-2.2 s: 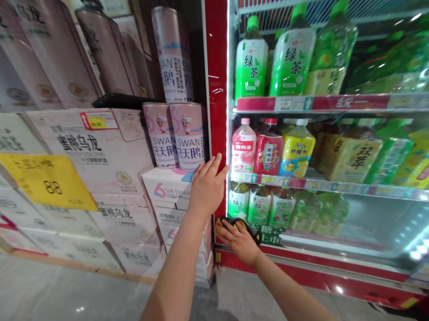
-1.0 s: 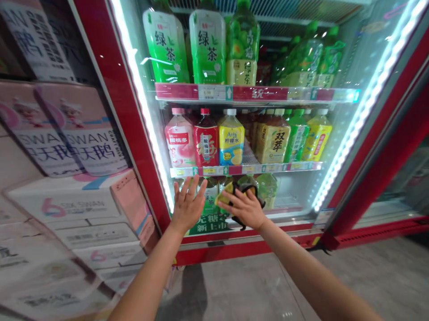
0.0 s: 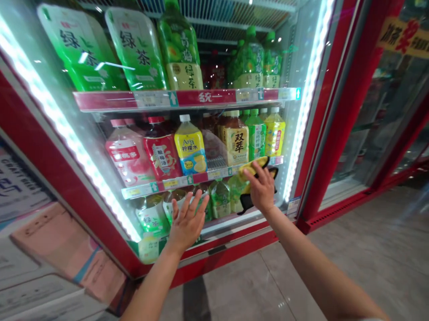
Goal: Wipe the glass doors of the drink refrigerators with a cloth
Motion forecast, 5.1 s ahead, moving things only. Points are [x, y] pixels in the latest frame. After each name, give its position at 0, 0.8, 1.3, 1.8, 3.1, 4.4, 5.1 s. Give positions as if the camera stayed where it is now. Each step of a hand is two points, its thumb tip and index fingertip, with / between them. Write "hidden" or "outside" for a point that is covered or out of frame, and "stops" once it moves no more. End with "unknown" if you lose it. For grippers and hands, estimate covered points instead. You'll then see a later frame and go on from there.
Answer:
yellow and black cloth: [257, 181] [266, 197] [261, 191] [279, 186] [251, 206] [243, 220] [191, 227]
left hand: [203, 213]/[209, 199] [228, 215]/[238, 202] [234, 211]/[245, 198] [238, 213]/[250, 200] [220, 228]/[234, 216] [166, 234]/[172, 216] [145, 234]/[146, 212]
right hand: [254, 184]/[246, 174] [266, 195]/[270, 181] [258, 192]/[249, 184] [290, 182]/[300, 168] [244, 213]/[238, 205] [234, 231]/[221, 232] [184, 245]/[169, 247]

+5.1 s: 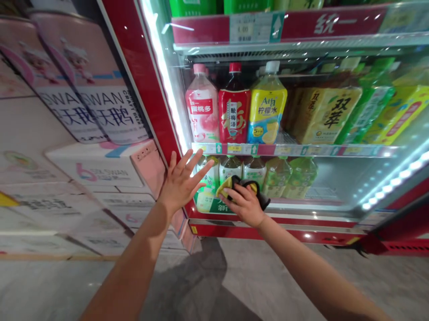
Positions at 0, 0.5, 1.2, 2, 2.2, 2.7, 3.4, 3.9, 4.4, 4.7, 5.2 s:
yellow and black cloth: [241, 191] [228, 202] [231, 214] [241, 182] [221, 198] [191, 145] [196, 166] outside hidden hidden hidden
left hand: [204, 183]/[213, 163] [192, 180]/[201, 160] [182, 181]/[203, 164] [184, 182]/[199, 162] [183, 184]/[190, 163] [174, 201]/[169, 181] [137, 185]/[129, 159] [93, 78]/[49, 5] unknown
right hand: [233, 204]/[220, 201] [217, 214]/[206, 212] [217, 227]/[207, 223] [229, 195]/[214, 189] [214, 206]/[201, 200] [176, 160]/[156, 150] [179, 184]/[165, 179] outside unknown

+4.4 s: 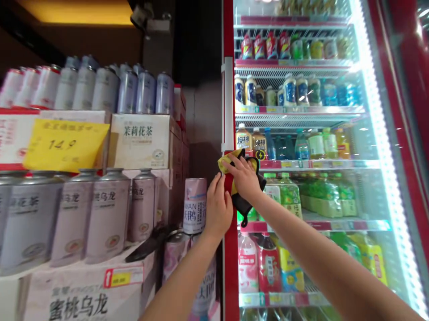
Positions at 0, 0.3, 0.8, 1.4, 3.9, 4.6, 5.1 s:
yellow and black cloth: [241, 178] [249, 176] [254, 174] [245, 111] [217, 48] hidden hidden
left hand: [225, 193]/[226, 175] [222, 153]/[222, 139] [231, 127]/[230, 133] [226, 131]/[220, 138] unknown
right hand: [236, 175]/[222, 164] [242, 173]/[226, 166] [247, 168]/[233, 160] [233, 106]/[222, 101] [216, 35]/[217, 38] unknown

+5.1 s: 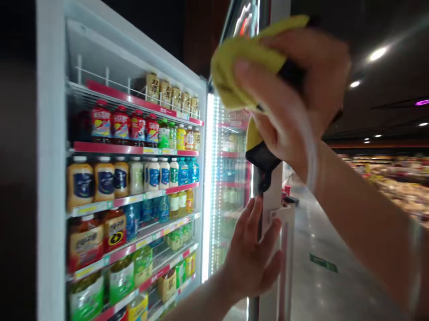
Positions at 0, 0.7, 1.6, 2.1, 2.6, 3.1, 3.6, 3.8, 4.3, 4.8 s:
yellow and black cloth: [268, 85] [249, 170] [288, 94] [278, 101] [277, 101] [288, 117] [292, 126] [282, 122] [270, 129] [263, 127]
red-framed glass refrigerator door: [245, 187] [243, 166] [249, 152] [248, 144] [251, 141] [252, 144] [251, 144] [250, 144] [246, 150] [248, 155]
left hand: [273, 252]/[281, 221] [247, 167]/[253, 162] [263, 140]/[266, 129] [259, 136]/[262, 126] [260, 135]/[263, 124] [259, 137]/[261, 127] [259, 141]/[262, 131] [259, 141]/[262, 132] [250, 145]/[253, 137] [243, 148]/[244, 139]
right hand: [230, 142]/[224, 103] [243, 190]/[240, 157] [290, 97]/[283, 85] [271, 108]/[270, 101] [272, 110]/[270, 100] [285, 124]/[283, 114] [288, 131]/[288, 121] [280, 129]/[280, 121] [265, 134]/[264, 127] [257, 131]/[255, 124]

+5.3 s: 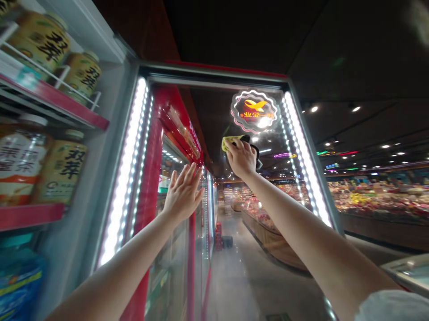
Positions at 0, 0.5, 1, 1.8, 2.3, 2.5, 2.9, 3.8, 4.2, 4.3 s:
yellow and black cloth: [238, 147] [228, 146] [224, 144] [214, 153] [192, 153] [177, 144] [182, 143] [167, 145] [177, 150] [193, 151]
red-framed glass refrigerator door: [218, 205] [217, 204] [215, 212] [216, 214] [217, 210] [215, 205] [214, 207] [219, 209] [224, 212] [224, 212]
left hand: [202, 188]/[203, 167] [191, 186]/[190, 166] [192, 187]/[190, 166] [185, 198]/[180, 173] [175, 205]/[165, 176] [173, 207]/[163, 179] [174, 207]/[164, 180] [173, 207]/[162, 182] [169, 207]/[149, 189] [166, 208]/[148, 189]
right hand: [229, 152]/[224, 141] [219, 150]/[214, 140] [214, 148]/[209, 137] [209, 160]/[202, 151] [184, 156]/[179, 151] [168, 144]/[163, 139] [174, 147]/[169, 140] [162, 152]/[154, 148] [171, 162]/[165, 155] [183, 158]/[179, 148]

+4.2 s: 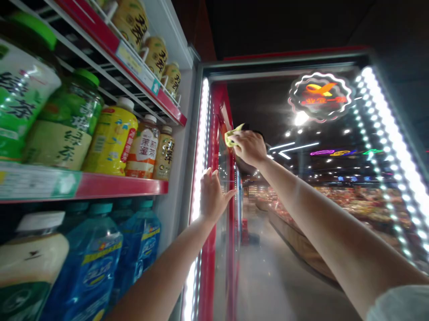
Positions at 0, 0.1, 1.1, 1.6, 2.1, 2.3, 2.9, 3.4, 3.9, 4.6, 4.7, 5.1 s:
yellow and black cloth: [240, 137] [255, 137] [295, 150] [330, 155] [361, 150] [376, 124] [424, 152] outside [403, 191] [346, 171] [316, 193] [312, 180]
red-framed glass refrigerator door: [292, 196] [292, 196] [306, 203] [295, 199] [290, 189] [283, 178] [295, 169] [296, 172] [300, 181] [301, 196] [302, 200] [305, 203]
left hand: [234, 188]/[219, 170] [231, 188]/[219, 170] [237, 185]/[239, 169] [262, 185]/[264, 170] [301, 185]/[306, 165] [322, 178]/[327, 159] [367, 186]/[376, 167] [367, 193]/[373, 173] [345, 204]/[355, 180] [294, 215]/[301, 191] [287, 218]/[293, 194] [262, 220]/[267, 196]
right hand: [234, 148]/[228, 141] [245, 144]/[240, 136] [276, 154]/[271, 137] [313, 158]/[305, 141] [343, 155]/[330, 138] [362, 135]/[349, 121] [407, 155]/[390, 139] [423, 191]/[407, 170] [392, 201]/[367, 186] [333, 176]/[324, 161] [310, 201]/[295, 187] [303, 184]/[296, 168]

